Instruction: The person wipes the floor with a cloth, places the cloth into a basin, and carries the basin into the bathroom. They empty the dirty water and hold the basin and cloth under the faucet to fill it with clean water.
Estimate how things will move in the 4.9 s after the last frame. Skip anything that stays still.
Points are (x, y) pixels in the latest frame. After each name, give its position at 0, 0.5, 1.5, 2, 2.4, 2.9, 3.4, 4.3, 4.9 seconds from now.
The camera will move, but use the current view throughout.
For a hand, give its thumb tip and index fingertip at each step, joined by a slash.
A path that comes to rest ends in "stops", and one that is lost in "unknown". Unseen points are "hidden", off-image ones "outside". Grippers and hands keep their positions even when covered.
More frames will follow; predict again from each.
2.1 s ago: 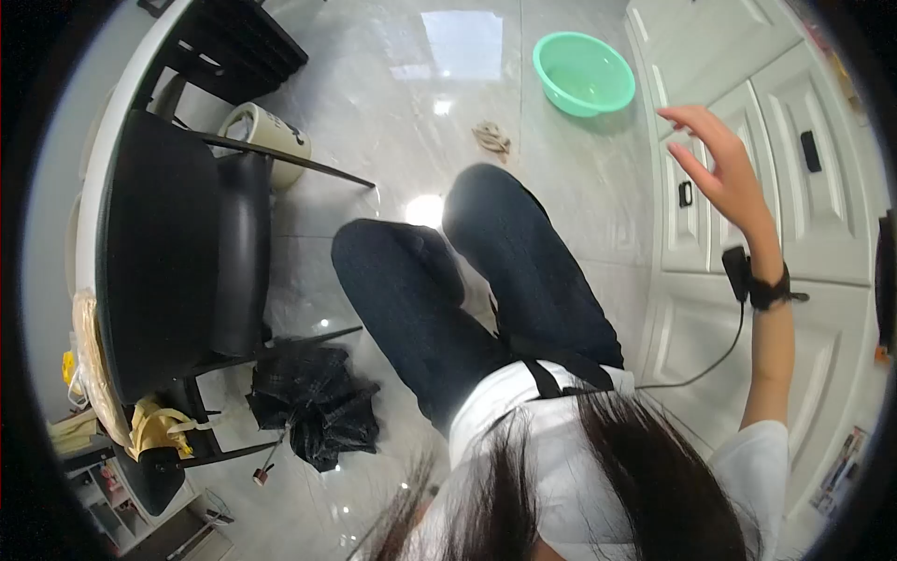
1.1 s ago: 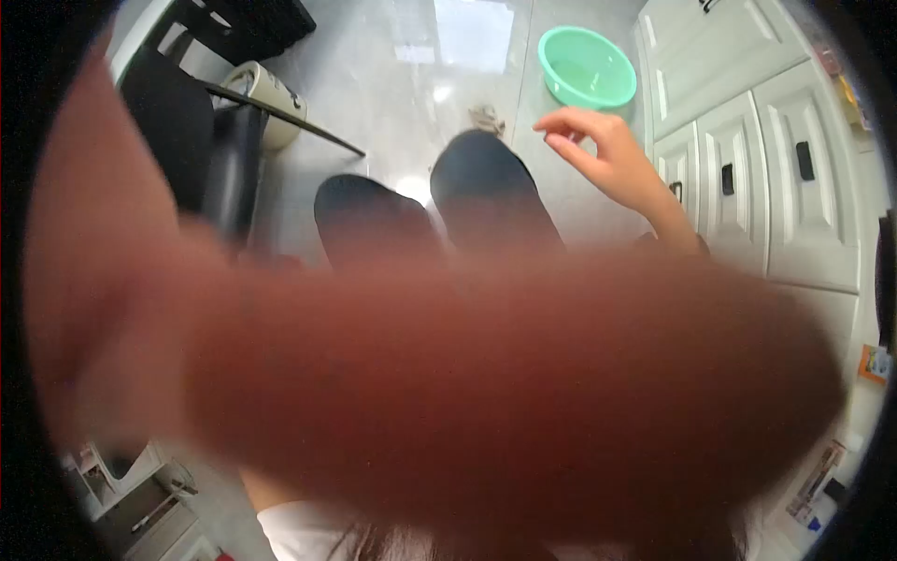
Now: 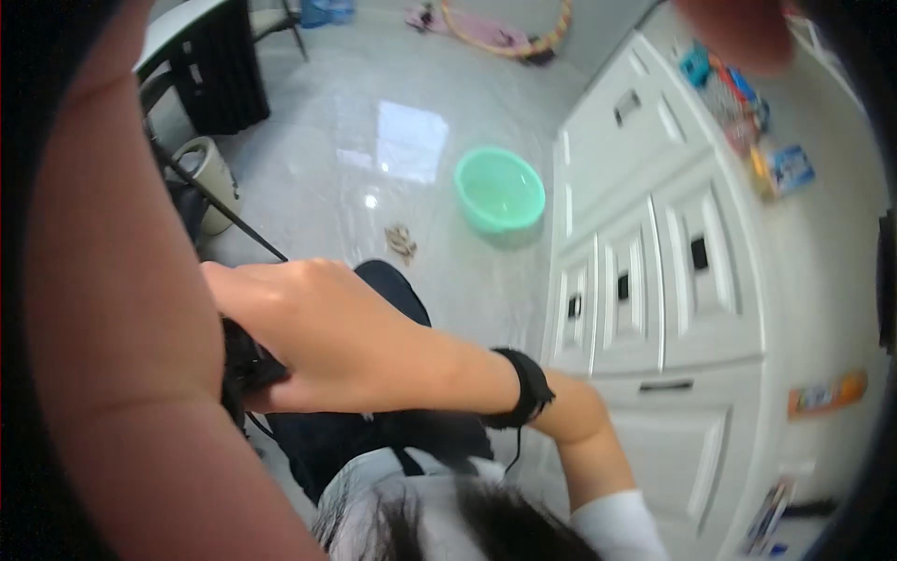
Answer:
gray-beige cloth: (401, 240) (401, 240) (401, 240) (401, 240) (401, 240) (401, 240) (387, 265) (383, 277) (521, 283)
left hand: (444, 400)/(471, 331) (454, 422)/(470, 374) outside (353, 496)/(378, 457) (210, 281)/(221, 277) (284, 274)/(285, 276) (309, 310)/(310, 312) (357, 265)/(360, 267) (339, 276)/(342, 279)
right hand: (246, 400)/(227, 313) (249, 435)/(206, 346) (287, 420)/(272, 385) (274, 402)/(232, 356) (400, 257)/(399, 239) (426, 234)/(427, 217) (393, 266)/(389, 251) (400, 278)/(392, 267) (511, 282)/(520, 272)

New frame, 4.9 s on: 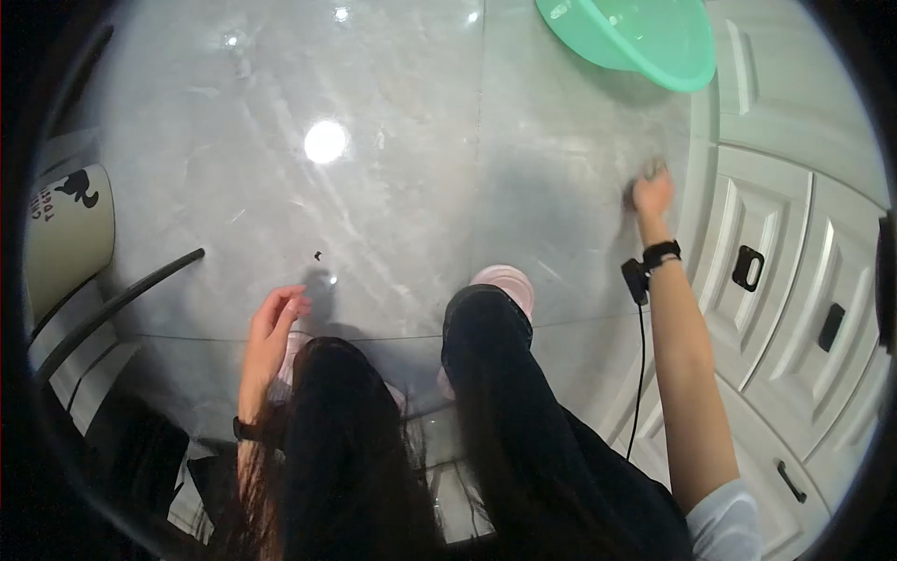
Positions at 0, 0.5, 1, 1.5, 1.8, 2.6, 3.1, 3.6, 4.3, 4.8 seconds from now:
gray-beige cloth: (652, 171) (367, 208) (572, 76) (361, 198) (424, 132) (276, 258) (444, 152) (327, 278) (314, 257) (204, 332)
left hand: (293, 300)/(304, 290) (293, 296)/(304, 285) (257, 298)/(269, 290) (268, 296)/(280, 286) (247, 315)/(259, 303) (258, 338)/(268, 327) (248, 343)/(259, 331) (254, 341)/(263, 328) (270, 335)/(278, 325) (197, 341)/(195, 330)
right hand: (643, 174)/(656, 156) (388, 227)/(367, 210) (563, 85)/(575, 59) (365, 209)/(344, 201) (435, 159)/(416, 117) (300, 267)/(274, 270) (447, 183)/(430, 154) (347, 286)/(319, 279) (329, 278)/(302, 267) (265, 363)/(235, 342)

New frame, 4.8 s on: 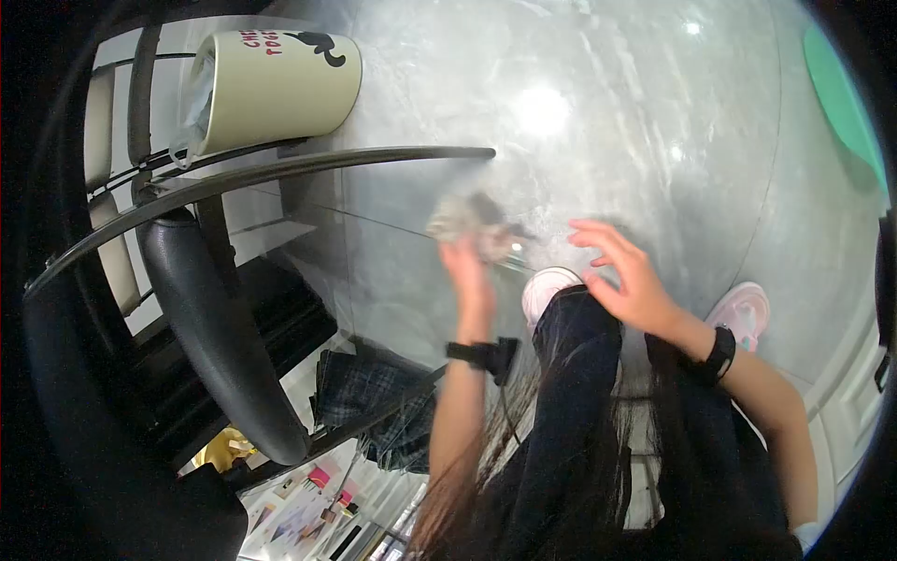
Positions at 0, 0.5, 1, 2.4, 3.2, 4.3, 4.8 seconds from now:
gray-beige cloth: (467, 224) (462, 184) (612, 246) (477, 187) (391, 195) (493, 178) (644, 220)
left hand: (466, 228)/(457, 219) (466, 204)/(455, 177) (589, 259)/(598, 225) (473, 214)/(462, 180) (407, 211)/(388, 195) (506, 219)/(496, 174) (628, 250)/(643, 216)
right hand: (591, 273)/(576, 238) (675, 217)/(667, 196) (676, 215)/(668, 209) (718, 201)/(709, 197) (726, 207)/(718, 203) stops

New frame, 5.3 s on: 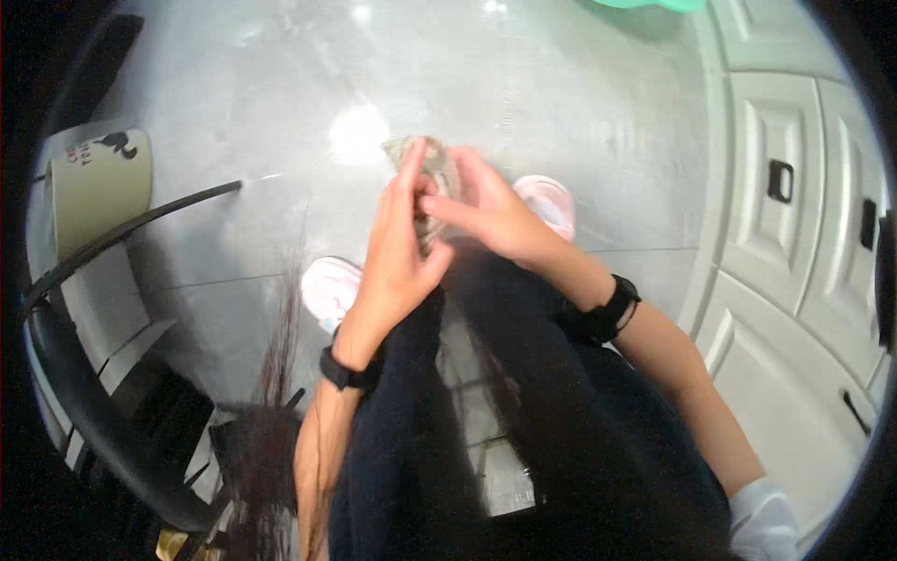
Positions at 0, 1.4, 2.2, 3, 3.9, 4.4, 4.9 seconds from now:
gray-beige cloth: (432, 175) (660, 208) (606, 190) (603, 219) (560, 128) (659, 117) (542, 43)
left hand: (434, 241)/(418, 147) (358, 351)/(355, 333) (435, 275)/(438, 261) (433, 273)/(437, 259) (437, 249)/(441, 239) (415, 253)/(418, 240) (399, 241)/(402, 231)
right hand: (428, 204)/(428, 164) (657, 220)/(660, 205) (616, 218)/(612, 192) (617, 239)/(606, 220) (557, 193)/(559, 139) (661, 126)/(669, 102) (564, 60)/(546, 35)

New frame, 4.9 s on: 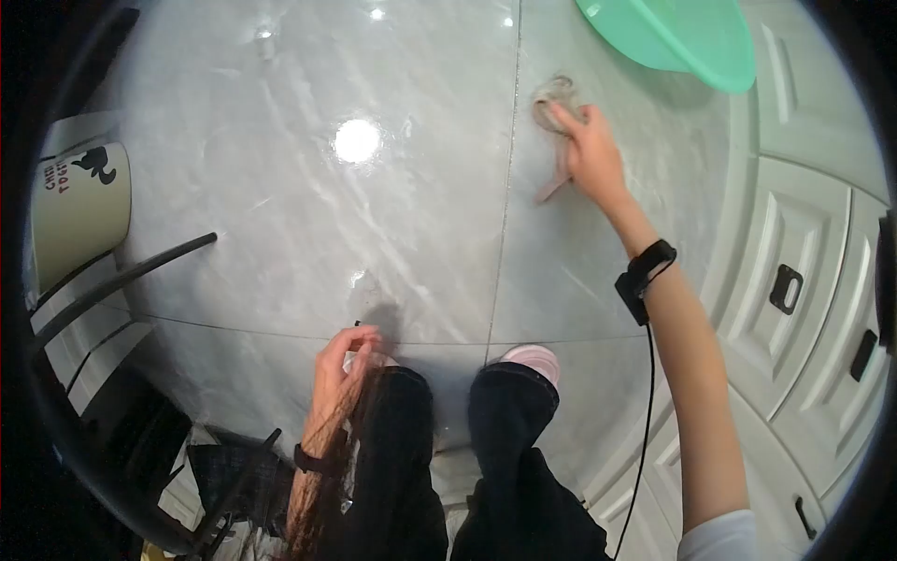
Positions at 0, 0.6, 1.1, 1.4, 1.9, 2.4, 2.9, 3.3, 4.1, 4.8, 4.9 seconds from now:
gray-beige cloth: (555, 112) (471, 235) (423, 253) (565, 285) (614, 292) (646, 313) (667, 270) (466, 312) (659, 333) (527, 308) (591, 295)
left hand: (367, 345)/(372, 331) (359, 348)/(365, 335) (374, 341)/(381, 327) (370, 350)/(377, 336) (395, 370)/(401, 356) (385, 369)/(390, 353) (394, 364)/(399, 349) (397, 366)/(403, 351) (403, 374)/(407, 358) (387, 369)/(393, 352) (383, 368)/(388, 350)
right hand: (578, 136)/(561, 102) (519, 243)/(479, 228) (449, 296)/(420, 270) (579, 315)/(575, 283) (592, 320)/(603, 289) (649, 329)/(653, 309) (650, 283)/(663, 262) (480, 326)/(476, 312) (644, 347)/(659, 332) (534, 315)/(539, 291) (596, 302)/(611, 276)

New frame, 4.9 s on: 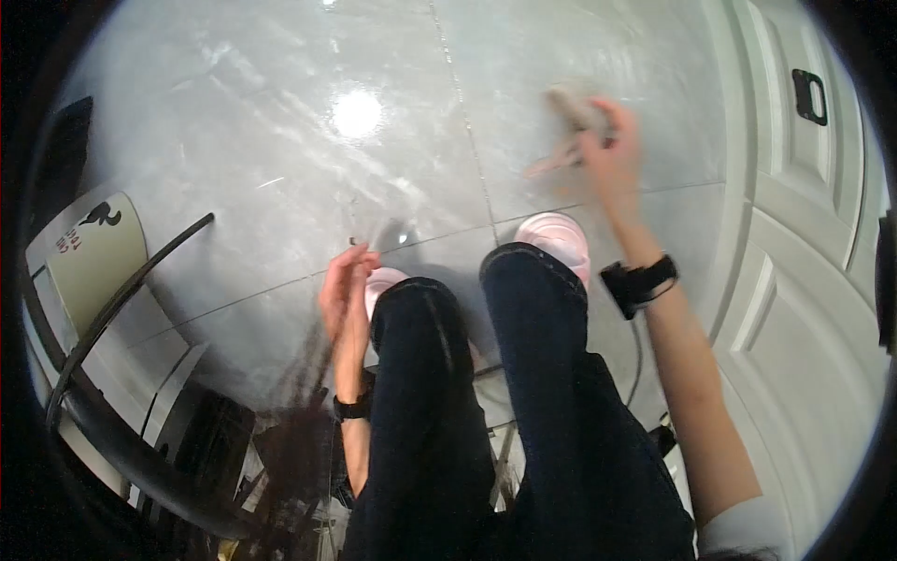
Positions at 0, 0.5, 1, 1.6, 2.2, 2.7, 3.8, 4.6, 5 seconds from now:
gray-beige cloth: (572, 123) (417, 158) (476, 79) (344, 225) (437, 198) (430, 189) (471, 194) stops
left hand: (361, 264)/(365, 245) (357, 278)/(360, 261) (317, 293)/(323, 276) (316, 299)/(321, 283) unknown
right hand: (587, 136)/(593, 103) (441, 209)/(407, 179) (469, 115)/(459, 71) (353, 266)/(348, 262) (471, 193)/(449, 191) (456, 201)/(424, 197) (481, 185)/(455, 140) outside outside

